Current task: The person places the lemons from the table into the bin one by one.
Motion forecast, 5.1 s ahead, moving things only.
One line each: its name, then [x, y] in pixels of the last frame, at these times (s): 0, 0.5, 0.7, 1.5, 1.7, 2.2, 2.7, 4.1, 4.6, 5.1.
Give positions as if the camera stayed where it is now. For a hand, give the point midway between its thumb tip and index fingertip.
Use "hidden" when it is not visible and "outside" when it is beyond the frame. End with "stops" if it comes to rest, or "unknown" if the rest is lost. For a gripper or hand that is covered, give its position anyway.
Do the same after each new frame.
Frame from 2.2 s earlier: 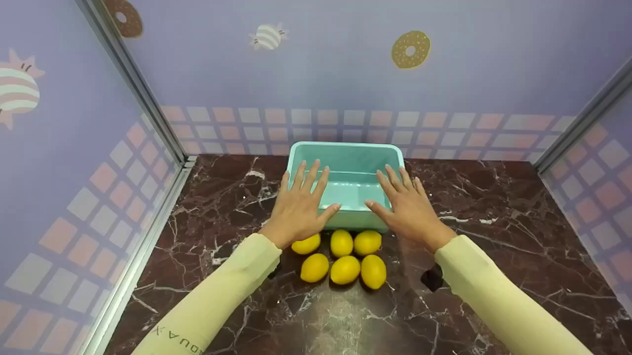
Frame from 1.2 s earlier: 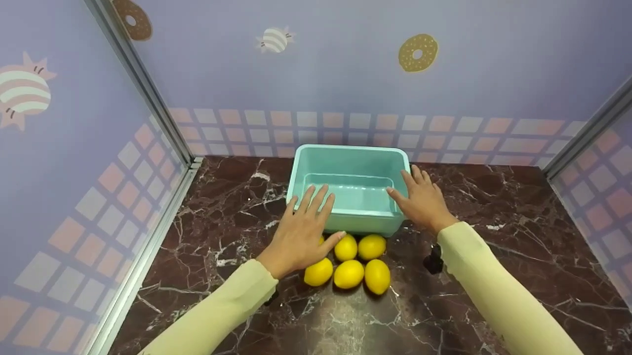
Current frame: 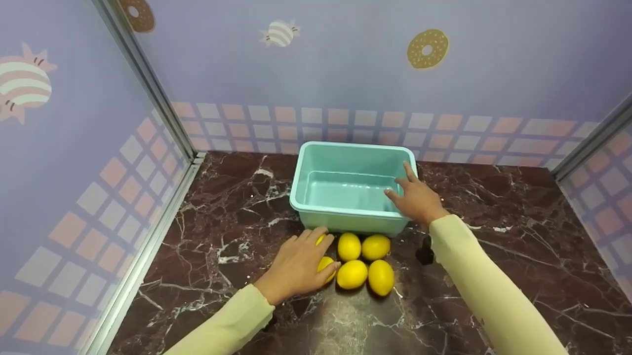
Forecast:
yellow lemon: [322, 270] [322, 270] [322, 270] [324, 270] [324, 269] [325, 270] [325, 269] [326, 254] [331, 251] [332, 246]
left hand: [333, 245] [330, 255] [327, 258] [329, 265] [330, 266] [330, 266] [328, 264] [327, 249] [330, 246] [333, 241]

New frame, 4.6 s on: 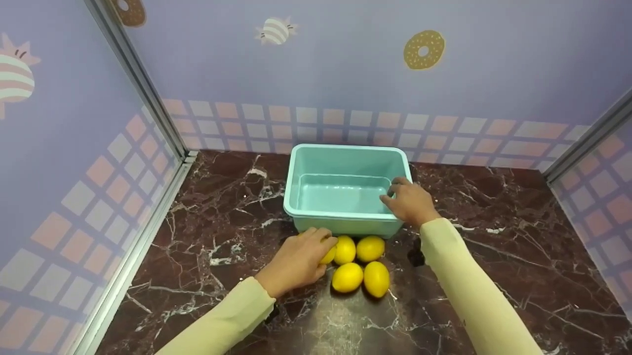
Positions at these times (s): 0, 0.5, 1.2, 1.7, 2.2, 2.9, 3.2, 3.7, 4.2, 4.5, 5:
yellow lemon: [325, 253] [327, 248] [334, 235] [338, 229] [343, 223] [345, 215] [343, 211] [341, 206] [340, 202] [339, 199] [339, 196]
left hand: [325, 248] [328, 244] [334, 232] [338, 227] [341, 220] [346, 213] [343, 209] [342, 204] [341, 199] [339, 196] [339, 193]

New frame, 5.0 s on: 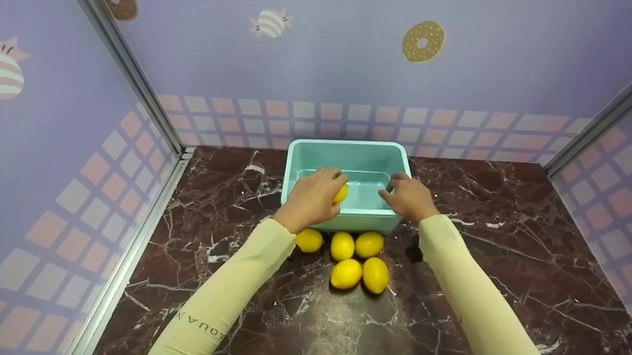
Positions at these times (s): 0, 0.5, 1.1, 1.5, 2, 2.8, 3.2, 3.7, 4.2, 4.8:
yellow lemon: [337, 192] [338, 188] [339, 185] [343, 184] [347, 182] stops
left hand: [337, 189] [338, 186] [339, 183] [343, 182] [345, 181] [346, 178] stops

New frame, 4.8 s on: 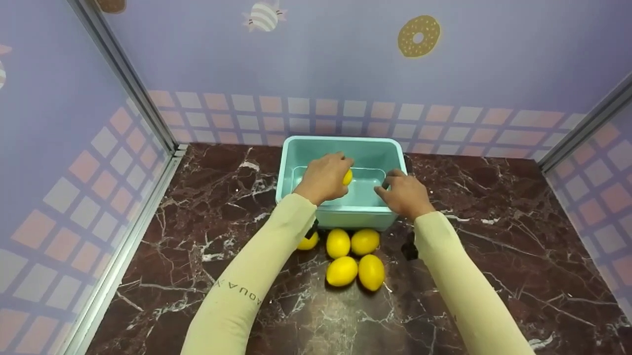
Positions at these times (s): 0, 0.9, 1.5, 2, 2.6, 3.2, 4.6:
yellow lemon: [344, 177] [367, 207] stops
left hand: [345, 173] [346, 170] [339, 174] [340, 178] [338, 184] [342, 192] [347, 213]

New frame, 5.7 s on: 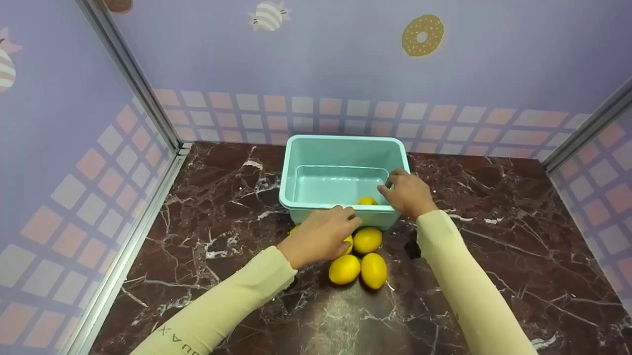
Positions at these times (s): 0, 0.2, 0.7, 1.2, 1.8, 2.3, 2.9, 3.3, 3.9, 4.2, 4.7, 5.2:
left hand: [348, 231] [349, 235] [348, 241] [349, 250] [350, 259] [349, 260] [350, 263] [352, 266] [350, 271] stops

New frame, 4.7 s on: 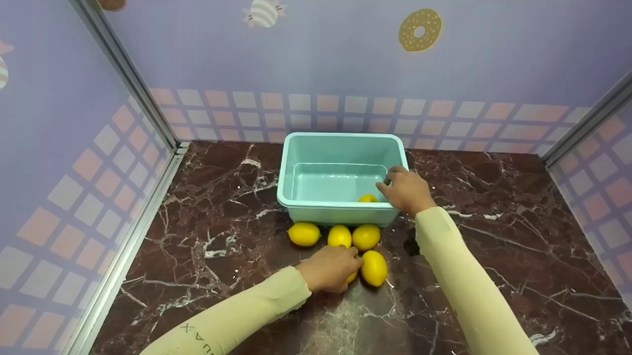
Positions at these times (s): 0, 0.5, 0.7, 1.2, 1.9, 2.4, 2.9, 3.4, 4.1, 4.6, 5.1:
yellow lemon: [346, 272] [345, 272] [345, 271] [347, 269] [349, 267] [350, 266] [352, 262] [352, 257] [351, 252] [353, 245] [354, 236]
left hand: [347, 268] [345, 269] [345, 269] [346, 267] [347, 264] [349, 261] [351, 257] [352, 253] [350, 249] [351, 240] [351, 233]

